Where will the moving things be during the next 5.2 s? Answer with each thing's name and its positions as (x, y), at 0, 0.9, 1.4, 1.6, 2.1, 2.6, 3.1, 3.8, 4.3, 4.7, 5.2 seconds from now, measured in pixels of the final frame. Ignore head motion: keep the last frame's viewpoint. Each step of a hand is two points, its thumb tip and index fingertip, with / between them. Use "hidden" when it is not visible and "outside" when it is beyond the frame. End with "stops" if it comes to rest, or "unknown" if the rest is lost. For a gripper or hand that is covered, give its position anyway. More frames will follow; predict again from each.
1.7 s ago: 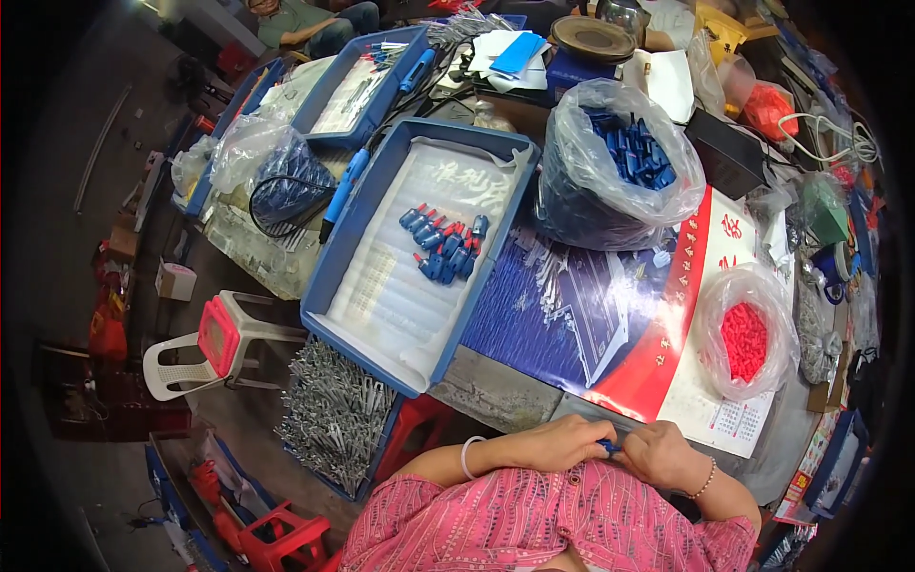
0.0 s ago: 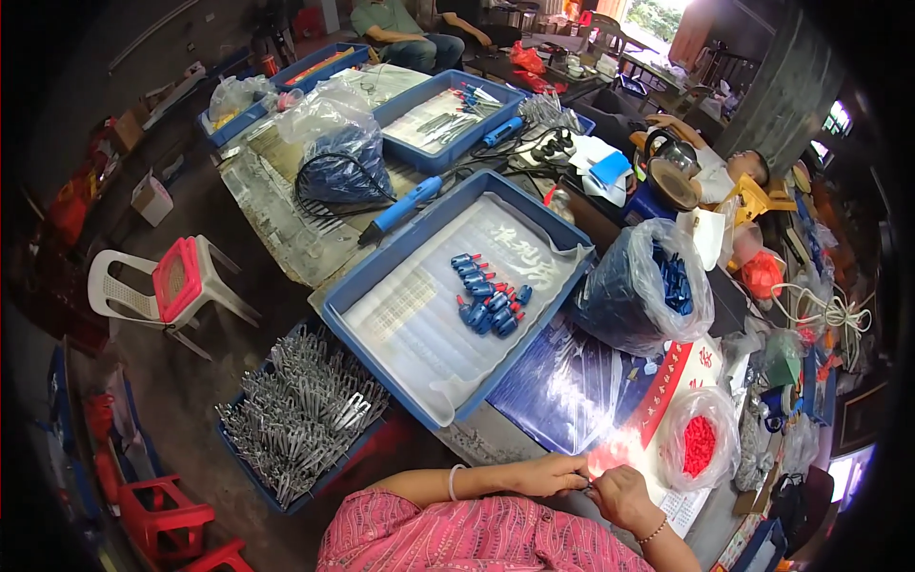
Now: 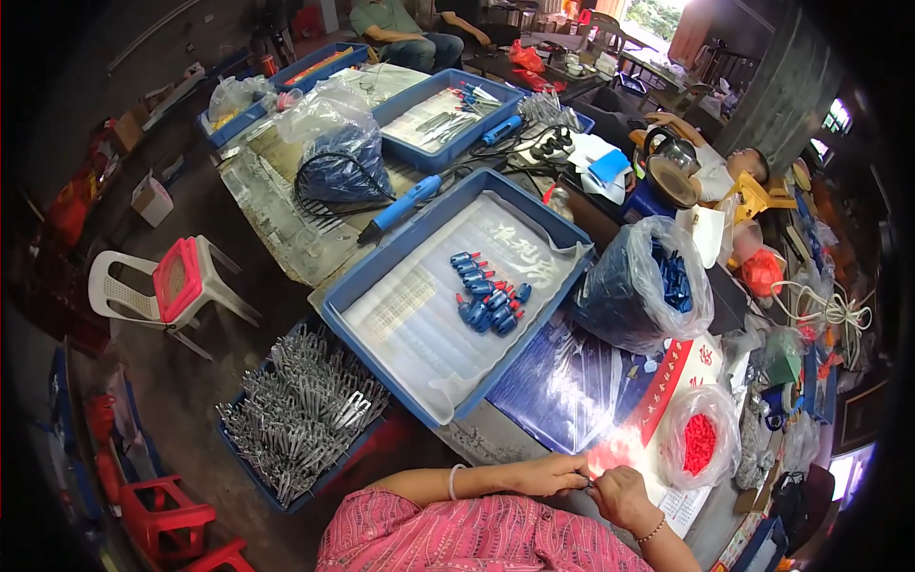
blue plastic part with red cap: (589, 485) (587, 499) (579, 483) (575, 467) (566, 486) (567, 478) (562, 484) (472, 310) (478, 288) stops
left hand: (582, 485)/(579, 485) (588, 504)/(586, 503) (581, 487)/(584, 477) (588, 470)/(584, 468) (583, 488)/(582, 484) (577, 480)/(578, 476) (574, 486)/(584, 469) (486, 322)/(488, 307) (483, 300)/(489, 280) (549, 465)/(563, 452) (565, 469)/(575, 457)
right hand: (589, 494)/(597, 487) (588, 514)/(599, 510) (604, 473)/(591, 494) (600, 487)/(614, 466) (581, 500)/(594, 491) (608, 474)/(590, 487) (597, 475)/(580, 492) (573, 483)/(568, 492) (629, 460)/(626, 454) (659, 277)/(663, 268) (658, 281)/(660, 264)

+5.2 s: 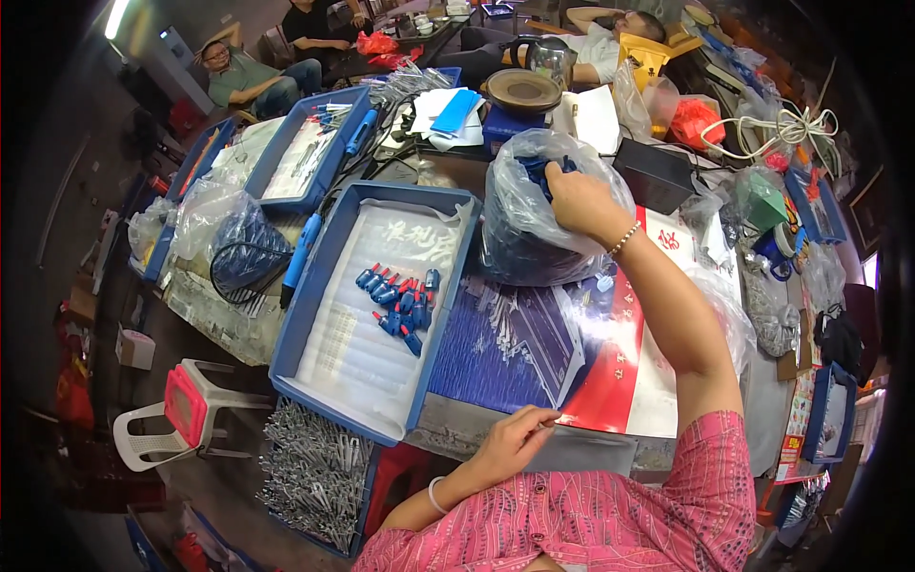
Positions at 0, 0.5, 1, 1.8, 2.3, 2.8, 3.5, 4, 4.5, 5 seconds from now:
blue plastic part: hidden hidden (546, 386) (557, 398) (553, 410) (603, 421) (609, 375) (587, 403) (597, 412) (593, 414)
small red cap: hidden hidden hidden hidden hidden hidden (657, 383) (627, 397) (613, 399) (613, 403)
left hand: (547, 431)/(555, 415) (552, 429)/(558, 413) (553, 402)/(542, 366) (548, 394)/(566, 382) (557, 424)/(567, 398) (607, 425)/(617, 413) (623, 393)/(625, 356) (598, 406)/(597, 394) (599, 416)/(601, 406) (591, 414)/(597, 408)
right hand: (564, 195)/(559, 177) (564, 211)/(564, 199) (557, 374)/(561, 368) outside (671, 344)/(675, 333) (684, 340)/(685, 337) (659, 388)/(663, 377) (633, 398)/(629, 390) (622, 397)/(614, 391) (619, 406)/(615, 395)

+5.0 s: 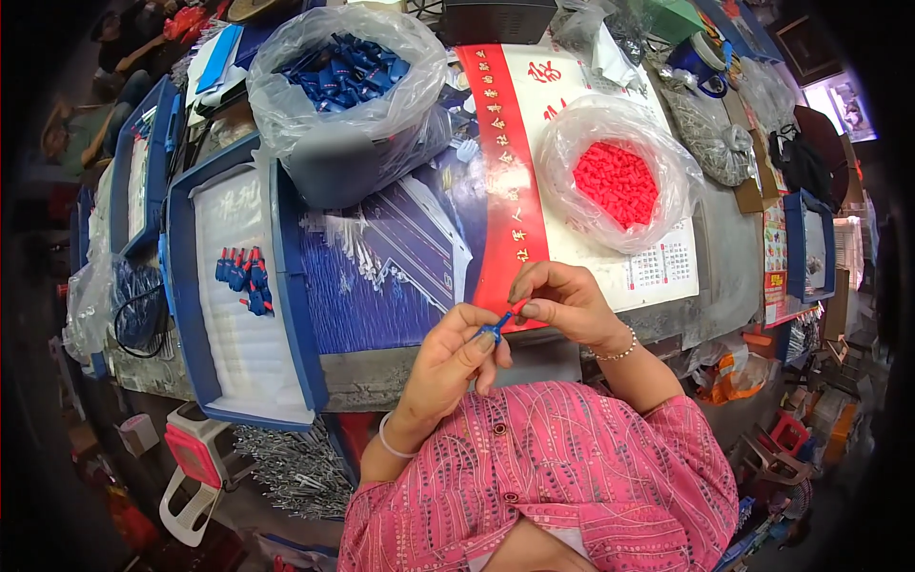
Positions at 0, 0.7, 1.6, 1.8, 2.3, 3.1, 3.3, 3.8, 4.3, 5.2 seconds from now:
blue plastic part: (490, 332) (492, 352) (500, 360) (504, 367) (500, 369) (497, 376) (494, 359) (505, 375) (503, 367) (505, 366)
small red cap: (516, 307) (514, 336) hidden hidden (530, 356) (525, 348) (524, 346) (525, 351) (526, 356) hidden
left hand: (486, 334)/(495, 321) (498, 354)/(502, 341) (508, 363)/(511, 347) (513, 375)/(518, 365) (509, 376)/(514, 361) (508, 386)/(502, 370) (498, 368)/(500, 354) (510, 383)/(512, 372) (509, 376)/(509, 361) (509, 374)/(506, 366)
right hand: (526, 310)/(516, 297) (523, 339)/(519, 327) (539, 361)/(540, 344) (543, 372)/(541, 352) (540, 370)/(547, 349) (517, 387)/(532, 375) (531, 380)/(528, 357) (529, 386)/(547, 366) (532, 385)/(537, 356) (533, 376)/(536, 353)

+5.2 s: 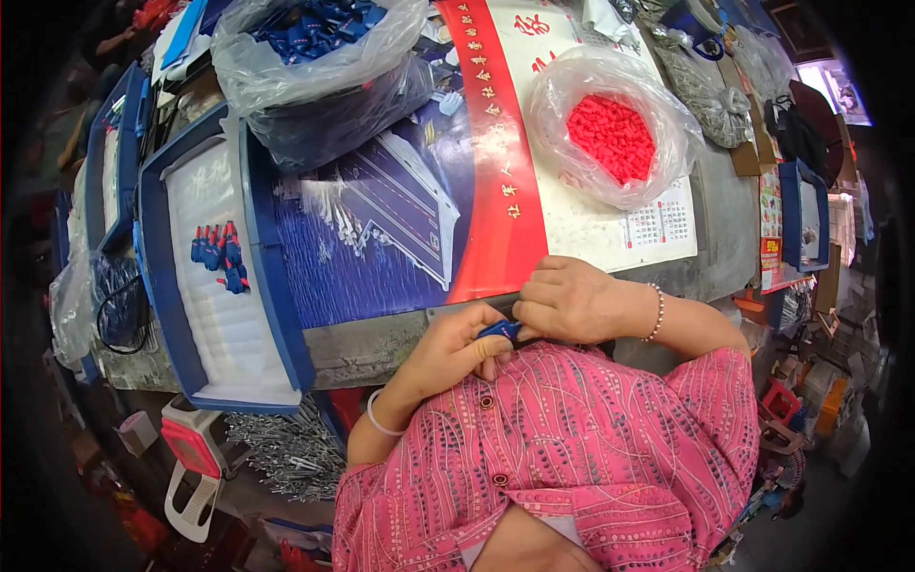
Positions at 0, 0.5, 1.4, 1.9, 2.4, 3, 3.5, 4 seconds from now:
blue plastic part: (500, 330) (500, 314) (490, 321) (489, 328) (474, 317) (456, 324) (219, 259) (230, 260)
small red cap: hidden hidden hidden hidden (492, 304) (468, 306) (331, 268) (235, 240)
left hand: (505, 338)/(501, 330) (504, 329)/(494, 310) (497, 332)/(488, 312) (498, 336)/(493, 320) (476, 331)/(481, 311) (452, 340)/(461, 313) (223, 263)/(212, 250) (333, 340)/(327, 324)
right hand: (530, 340)/(533, 315) (503, 296)/(509, 322) (501, 301)/(525, 328) (510, 338)/(513, 319) (518, 284)/(513, 311) (486, 301)/(488, 319) (481, 326)/(488, 332) (509, 159)/(508, 157)

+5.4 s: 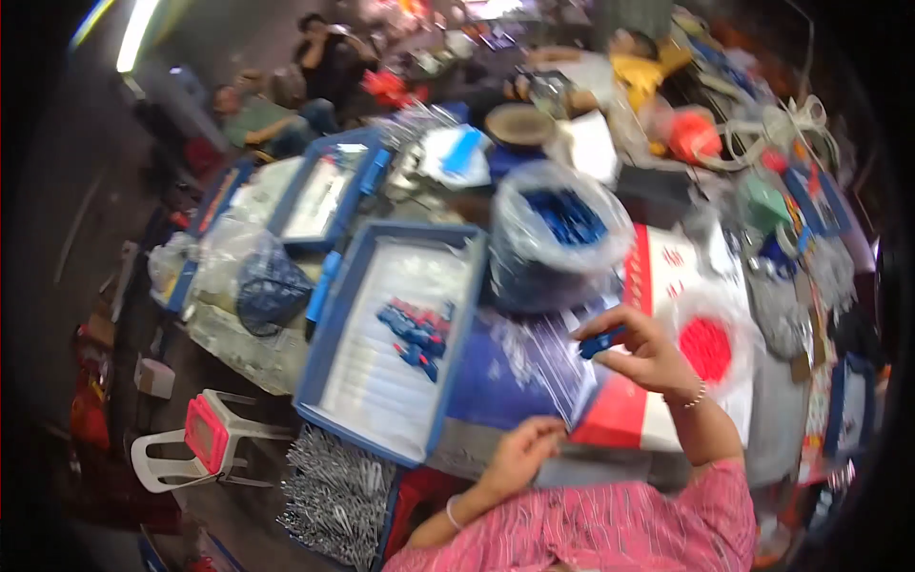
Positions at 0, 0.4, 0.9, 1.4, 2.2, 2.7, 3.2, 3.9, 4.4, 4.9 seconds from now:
blue plastic part: (598, 343) (596, 409) (590, 426) (580, 432) (575, 433) (582, 434) (583, 427) (571, 428) (580, 425) (578, 419)
small red cap: hidden hidden hidden hidden hidden hidden (674, 368) (642, 390) (614, 408) (601, 412)
left hand: (553, 441)/(559, 427) (586, 428)/(583, 398) (592, 434)/(590, 412) (589, 441)/(588, 420) (579, 444)/(582, 426) (588, 445)/(591, 427) (589, 436)/(593, 423) (581, 438)/(582, 427) (588, 435)/(590, 422) (584, 429)/(587, 418)
right hand: (601, 352)/(595, 326) (604, 423)/(604, 393) (603, 423)/(602, 414) (600, 422)/(596, 415) (708, 349)/(708, 339) (703, 341)/(705, 334) (679, 366)/(683, 361) (635, 388)/(624, 391) (626, 402)/(616, 400) (609, 417)/(606, 408)

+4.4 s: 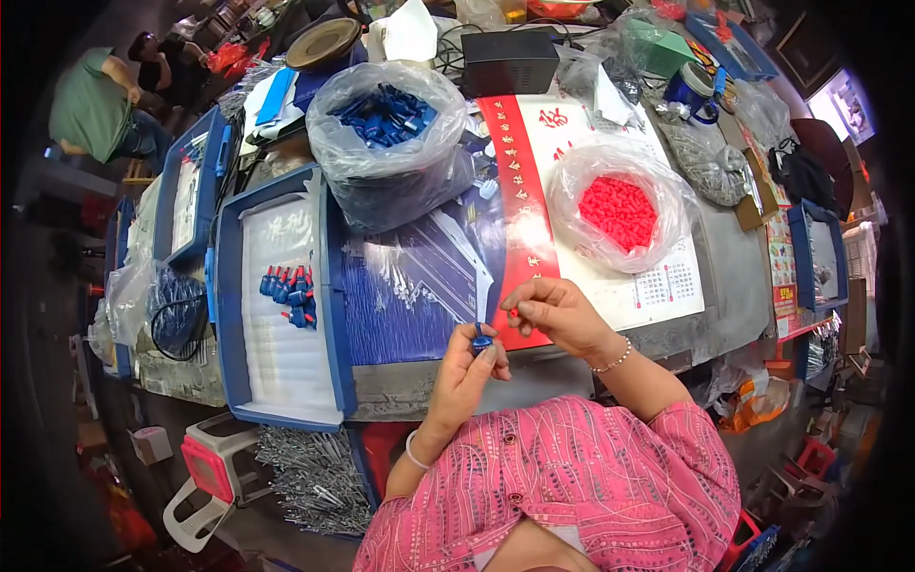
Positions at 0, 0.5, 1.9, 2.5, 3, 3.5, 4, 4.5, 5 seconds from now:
blue plastic part: (480, 342) (476, 336) (474, 332) (468, 336) (465, 339) (474, 345) (484, 350) (501, 349) (511, 348)
small red cap: (512, 313) (498, 322) (486, 333) (492, 327) (488, 327) (491, 318) (494, 327) (509, 331) (525, 335)
left hand: (492, 351)/(492, 334) (487, 345)/(488, 330) (477, 332)/(489, 338) (480, 333)/(480, 329) (482, 336)/(478, 334) (474, 347)/(471, 335) (477, 353)/(484, 346) (482, 349)/(496, 347) (503, 354)/(510, 348)
right hand: (525, 303)/(512, 303) (509, 326)/(503, 316) (489, 343)/(486, 328) (491, 342)/(484, 328) (494, 339)/(482, 320) (503, 313)/(485, 314) (506, 324)/(491, 320) (507, 332)/(508, 335) (527, 336)/(523, 327)

